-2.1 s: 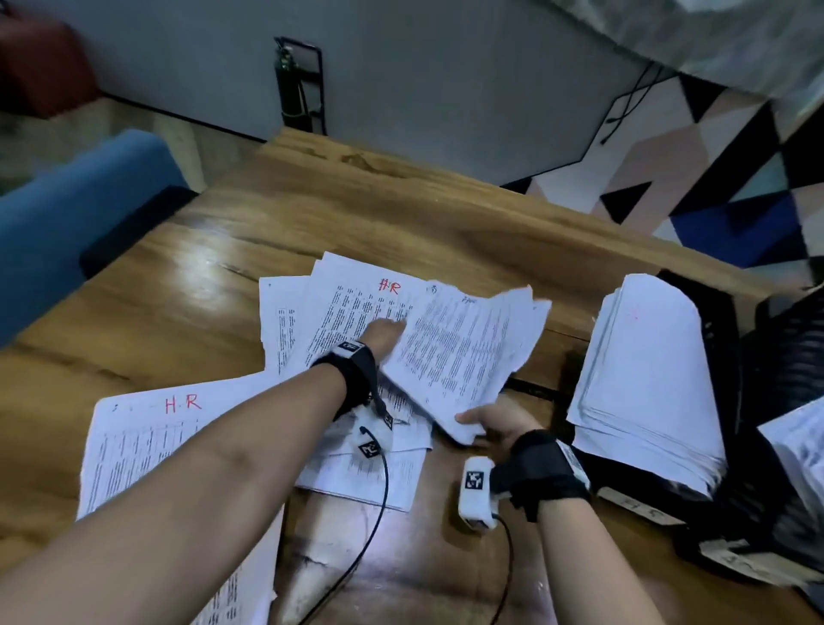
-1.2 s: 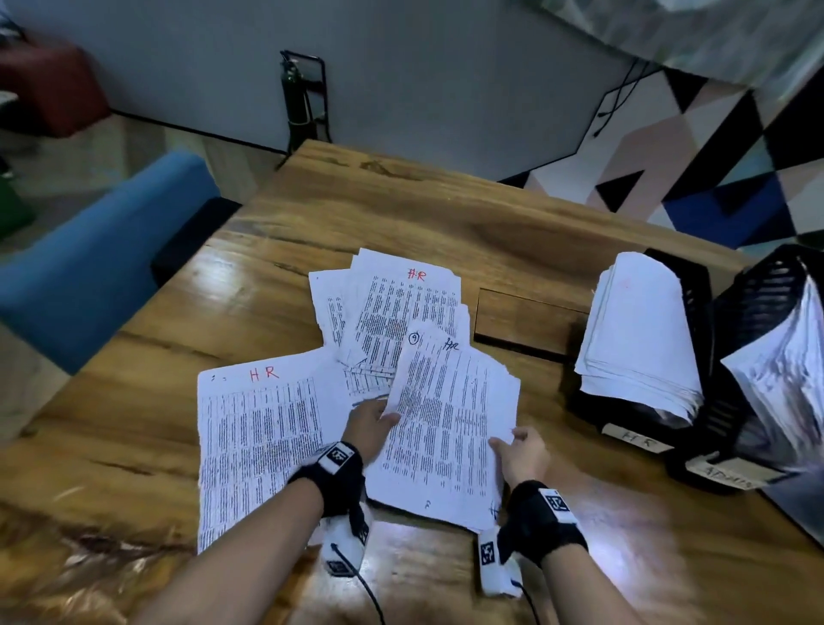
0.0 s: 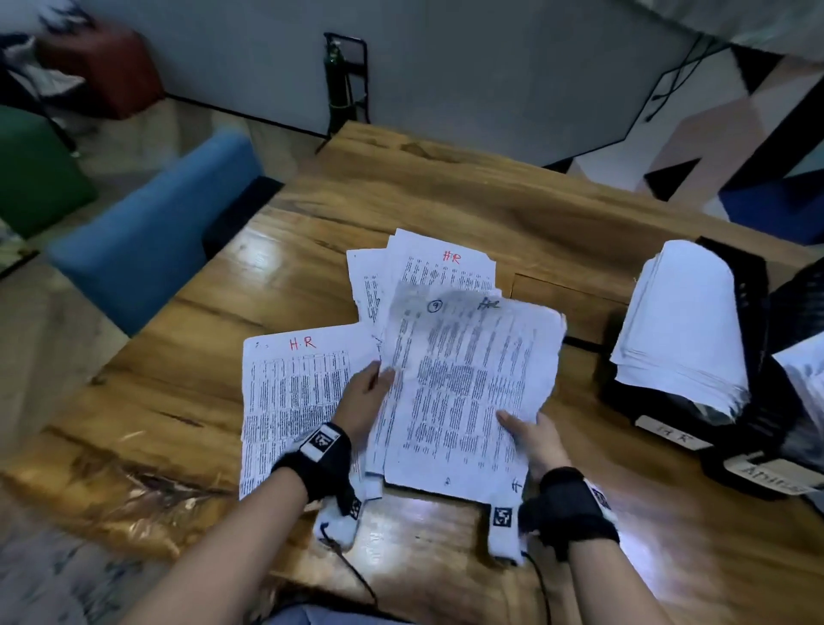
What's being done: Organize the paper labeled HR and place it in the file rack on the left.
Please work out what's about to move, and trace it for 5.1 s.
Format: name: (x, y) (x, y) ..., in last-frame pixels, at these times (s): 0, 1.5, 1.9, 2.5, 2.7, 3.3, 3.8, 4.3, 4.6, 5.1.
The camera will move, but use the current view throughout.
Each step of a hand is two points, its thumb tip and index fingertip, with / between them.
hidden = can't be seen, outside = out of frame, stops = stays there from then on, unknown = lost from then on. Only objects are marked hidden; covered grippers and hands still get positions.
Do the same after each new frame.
printed sheets with black handwritten HR: (466, 393) (810, 228) outside (662, 260) (677, 268) (689, 287) (681, 323) stops
printed sheets with red handwritten HR: (438, 273) (438, 273) (438, 273) (438, 273) (438, 273) (438, 273) (438, 273) (437, 309) (447, 316) (465, 380)
printed sheets with small black HR: (364, 281) (364, 281) (364, 281) (364, 281) (364, 281) (364, 281) (364, 281) (364, 281) (378, 307) (393, 356)
thick curled stack of white papers: (682, 329) (682, 329) (682, 329) (663, 329) (671, 328) (656, 327) (671, 377) stops
left hand: (389, 370)/(383, 361) (550, 331)/(527, 295) (687, 324)/(603, 333) (656, 311)/(652, 299) (653, 309)/(657, 298) (654, 301)/(662, 291) (599, 317)/(584, 300) (384, 329)/(370, 324) (377, 356)/(395, 347) (418, 389)/(407, 383)
right hand: (492, 414)/(501, 410) outside outside (713, 362)/(717, 327) (751, 361)/(751, 317) (737, 392)/(735, 342) (619, 429)/(622, 388) (493, 358)/(496, 343) (475, 379)/(482, 372) (489, 391)/(504, 390)

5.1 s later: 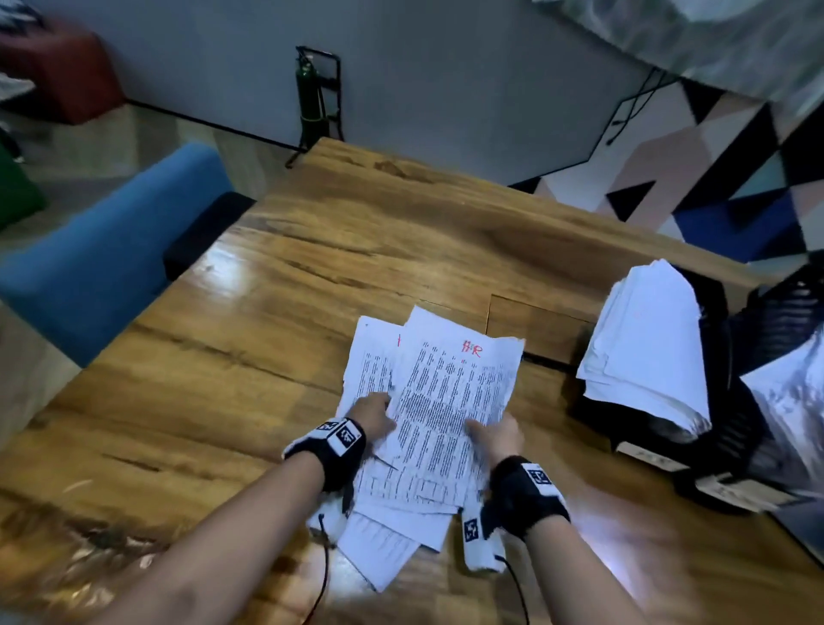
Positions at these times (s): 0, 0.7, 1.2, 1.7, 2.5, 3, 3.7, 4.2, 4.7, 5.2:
printed sheets with black handwritten HR: (650, 345) (650, 345) (650, 345) (650, 345) (650, 345) (650, 345) (650, 345) (650, 345) (666, 335) hidden
printed sheets with red handwritten HR: (444, 406) (499, 448) (512, 441) (540, 435) (453, 422) (460, 398) (499, 398) (781, 311) outside (648, 322)
printed sheets with small black HR: (371, 387) (395, 433) (393, 419) (412, 431) (372, 427) stops
thick curled stack of white papers: (641, 397) (641, 397) (641, 397) (641, 397) (641, 397) (641, 397) (641, 397) (641, 397) (656, 387) (643, 367)
left hand: (398, 419)/(385, 412) (367, 401)/(369, 391) (421, 417)/(418, 427) (380, 404)/(380, 395) (411, 405)/(360, 384) (408, 367)/(409, 354) (439, 384)/(444, 348) (583, 370)/(556, 340) (636, 350)/(621, 340) (622, 317)/(630, 318)
right hand: (470, 418)/(484, 416) (568, 495)/(560, 479) (537, 482)/(543, 476) (564, 483)/(568, 475) (501, 455)/(495, 435) (540, 414)/(545, 399) (520, 419)/(535, 393) outside outside (684, 398)/(695, 375)

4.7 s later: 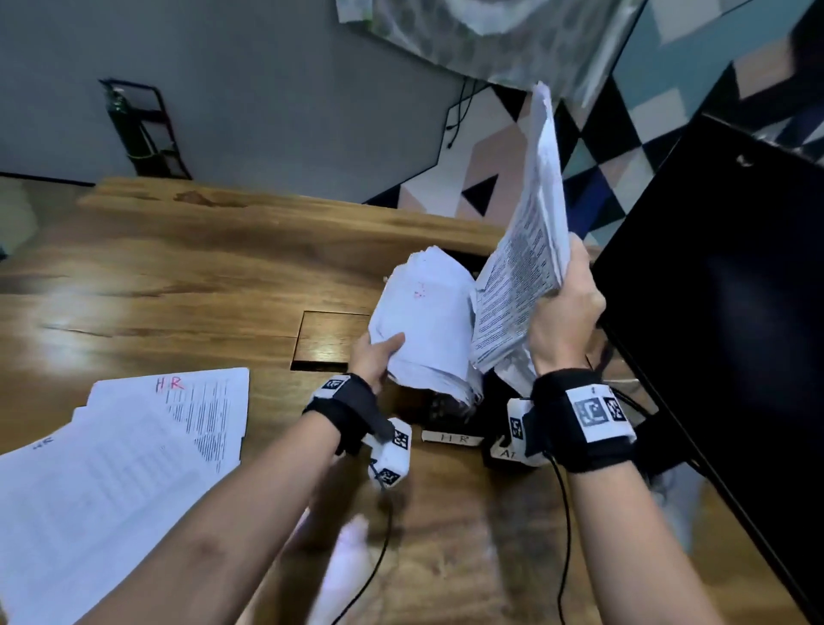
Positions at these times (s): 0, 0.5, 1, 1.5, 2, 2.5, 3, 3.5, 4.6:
printed sheets with red handwritten HR: (525, 245) (427, 309) (431, 325) stops
printed sheets with small black HR: (109, 490) (109, 490) (73, 483) (138, 503) (216, 486) (239, 467) (224, 510) (282, 481) (168, 407)
thick curled stack of white papers: (429, 371) (414, 355) (423, 379) stops
left hand: (405, 340)/(398, 332) (379, 311)/(393, 310) (243, 412)/(239, 395) (82, 484)/(88, 460) (112, 476)/(113, 458) (117, 457)/(123, 451) (158, 459)/(168, 473) (104, 466)/(120, 486) (132, 394)/(142, 359)
right hand: (566, 289)/(575, 229) (450, 376)/(464, 351) (328, 427)/(317, 399) (198, 485)/(224, 457) (313, 492)/(310, 492) (334, 489)/(352, 479) (296, 498)/(311, 486) (361, 486)/(374, 477) (236, 409)/(244, 388)

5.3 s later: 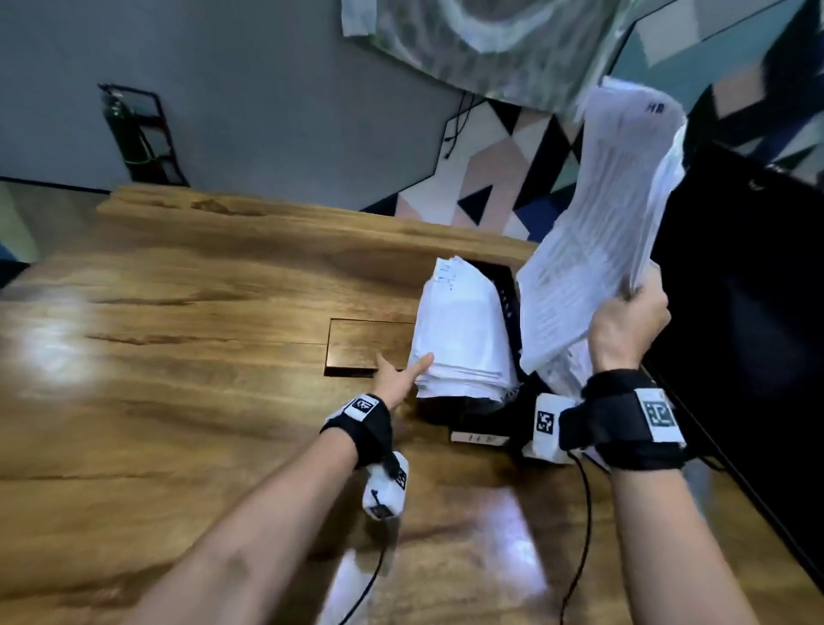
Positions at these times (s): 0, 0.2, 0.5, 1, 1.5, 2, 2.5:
printed sheets with red handwritten HR: (461, 329) (463, 329) (451, 303) hidden hidden hidden hidden
printed sheets with small black HR: (603, 232) (581, 237) (504, 228) (462, 297) (466, 304) (487, 308) (474, 321)
thick curled stack of white papers: (461, 383) (466, 379) (459, 342) (465, 347) (455, 347) (447, 330) (462, 363)
left hand: (431, 356)/(375, 351) (454, 353)/(431, 365) (444, 325)/(436, 306) (437, 332)/(441, 320) (430, 325)/(431, 310) (430, 318)/(426, 311) (440, 338)/(429, 318)
right hand: (630, 293)/(631, 259) (617, 296)/(616, 249) (527, 309)/(531, 266) (508, 381)/(501, 371) (492, 366)/(496, 352) (515, 393)/(512, 373) (469, 381)/(509, 351)

